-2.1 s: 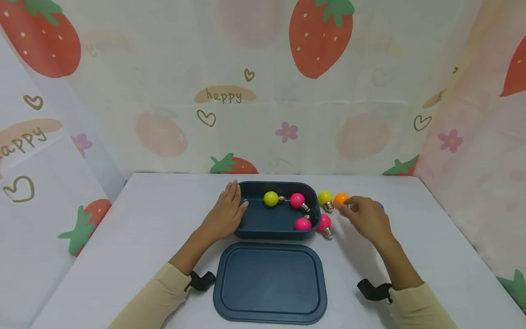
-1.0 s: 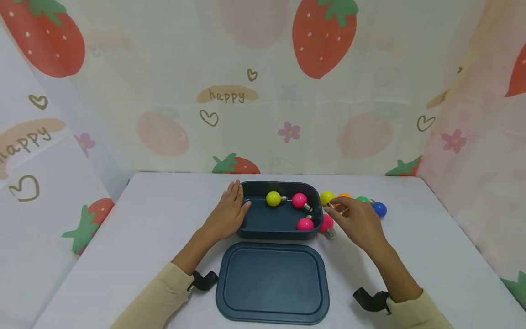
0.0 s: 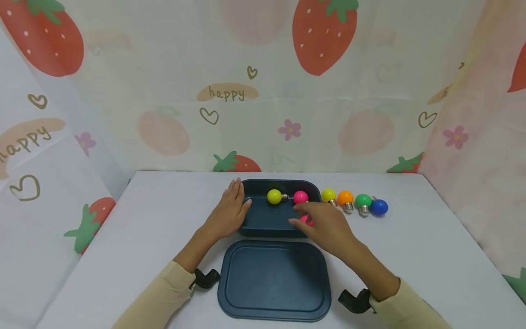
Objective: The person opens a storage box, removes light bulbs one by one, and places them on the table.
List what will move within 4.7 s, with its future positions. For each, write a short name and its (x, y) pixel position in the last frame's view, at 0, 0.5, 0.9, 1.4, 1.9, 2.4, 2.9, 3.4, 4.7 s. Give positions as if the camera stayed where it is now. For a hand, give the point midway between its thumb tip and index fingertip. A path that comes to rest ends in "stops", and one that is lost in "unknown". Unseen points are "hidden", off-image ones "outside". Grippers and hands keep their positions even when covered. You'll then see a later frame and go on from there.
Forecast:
yellow light bulb: (275, 196) (275, 196) (275, 196) (274, 196) (273, 199) (273, 201) (271, 200) (273, 197) (302, 195)
right hand: (287, 213) (277, 202) (273, 194) (267, 194) (269, 196) (269, 198) (265, 197) (267, 195) (294, 191)

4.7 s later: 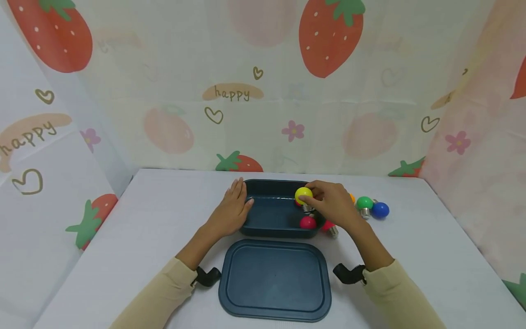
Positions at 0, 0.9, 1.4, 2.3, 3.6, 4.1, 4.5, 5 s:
yellow light bulb: (304, 196) (331, 201) (343, 204) (345, 212) (344, 220) stops
right hand: (297, 192) (323, 196) (334, 199) (338, 207) (335, 213) (335, 214) (337, 210) (341, 202)

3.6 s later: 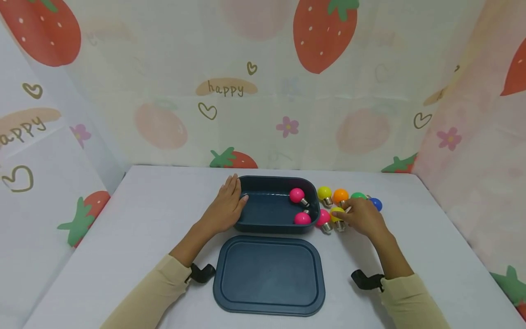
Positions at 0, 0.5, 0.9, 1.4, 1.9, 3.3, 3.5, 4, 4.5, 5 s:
right hand: (329, 209) (329, 210) (331, 206) (335, 198) (322, 199) (295, 198) (291, 195) (285, 192) stops

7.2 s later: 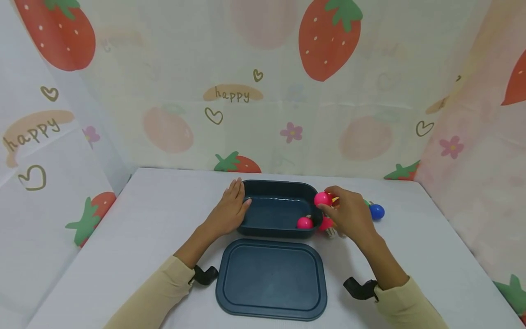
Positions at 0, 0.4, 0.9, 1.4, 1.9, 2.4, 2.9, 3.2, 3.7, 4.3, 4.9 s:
pink light bulb: (323, 200) (330, 205) (342, 208) (350, 211) (356, 212) (355, 213) (355, 217) stops
right hand: (315, 197) (323, 202) (334, 204) (340, 206) (346, 208) (346, 209) (347, 213) (346, 213) (346, 214) (348, 211) (339, 207)

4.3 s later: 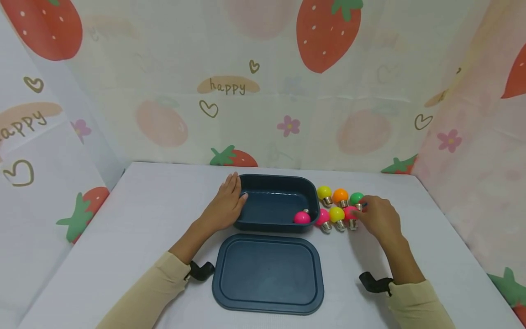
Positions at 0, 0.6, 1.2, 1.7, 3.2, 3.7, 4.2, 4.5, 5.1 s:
pink light bulb: (302, 218) (302, 218) (302, 218) (302, 218) (290, 212) (287, 211) (287, 209) (287, 208) (294, 194)
right hand: (346, 206) (337, 202) (317, 203) (298, 204) (284, 210) (280, 209) (279, 208) (279, 205) (287, 192)

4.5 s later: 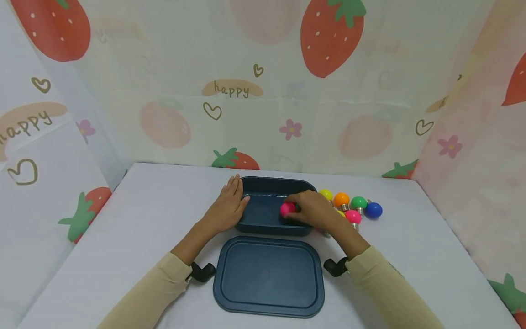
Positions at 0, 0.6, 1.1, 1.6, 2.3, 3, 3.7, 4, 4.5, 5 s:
pink light bulb: (288, 210) (296, 197) (311, 195) (328, 200) (353, 203) (366, 207) (371, 217) stops
right hand: (280, 207) (289, 195) (304, 192) (321, 196) (344, 199) (356, 203) (361, 213) stops

